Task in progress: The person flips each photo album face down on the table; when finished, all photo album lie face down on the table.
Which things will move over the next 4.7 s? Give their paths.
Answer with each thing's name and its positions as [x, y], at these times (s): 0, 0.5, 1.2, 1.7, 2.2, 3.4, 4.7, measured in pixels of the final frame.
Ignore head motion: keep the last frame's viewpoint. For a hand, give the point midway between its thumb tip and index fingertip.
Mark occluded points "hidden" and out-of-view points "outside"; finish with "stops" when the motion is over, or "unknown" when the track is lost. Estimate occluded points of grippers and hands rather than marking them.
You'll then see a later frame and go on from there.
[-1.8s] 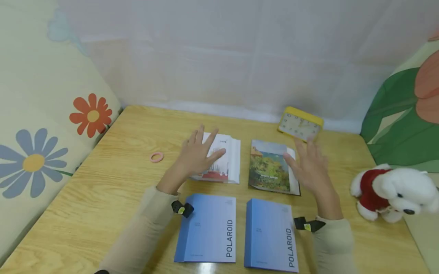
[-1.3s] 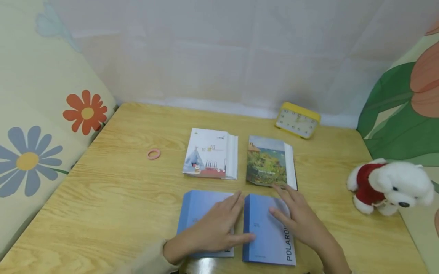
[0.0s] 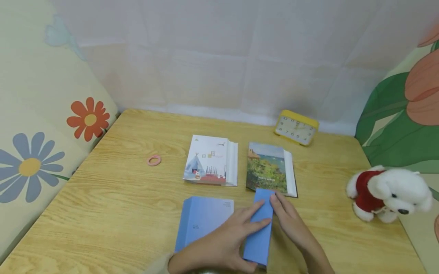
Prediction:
blue Polaroid photo album: [259, 228] [266, 229] [274, 230] [272, 234] stops
blue Polaroid photo album: [205, 230] [205, 230] [205, 230] [205, 230] [205, 230] [200, 225] [218, 214]
left hand: [250, 238] [250, 230] [253, 235] [252, 244] [240, 236] [175, 227] [202, 221]
right hand: [254, 189] [256, 190] [267, 195] [267, 206] [259, 197] [195, 194] [205, 179]

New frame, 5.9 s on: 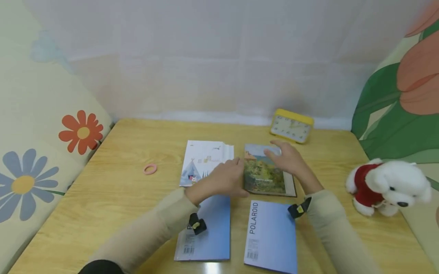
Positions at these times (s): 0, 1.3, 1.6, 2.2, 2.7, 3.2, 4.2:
green landscape-cover photo album: [269, 170] [261, 157] [268, 154] [265, 152] [271, 163] [271, 168] [270, 169]
left hand: [231, 175] [250, 158] [261, 160] [248, 164] [246, 175] [246, 181] [178, 179]
right hand: [252, 146] [250, 128] [256, 131] [253, 126] [264, 141] [267, 154] [205, 148]

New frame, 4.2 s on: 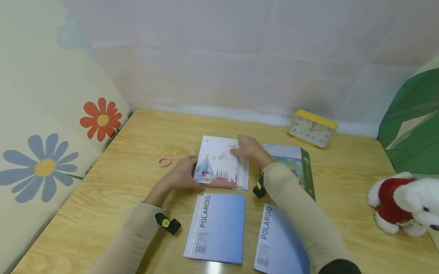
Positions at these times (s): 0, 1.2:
white illustrated photo album: [222, 163] [233, 151]
left hand: [192, 174] [219, 161]
right hand: [220, 145] [219, 129]

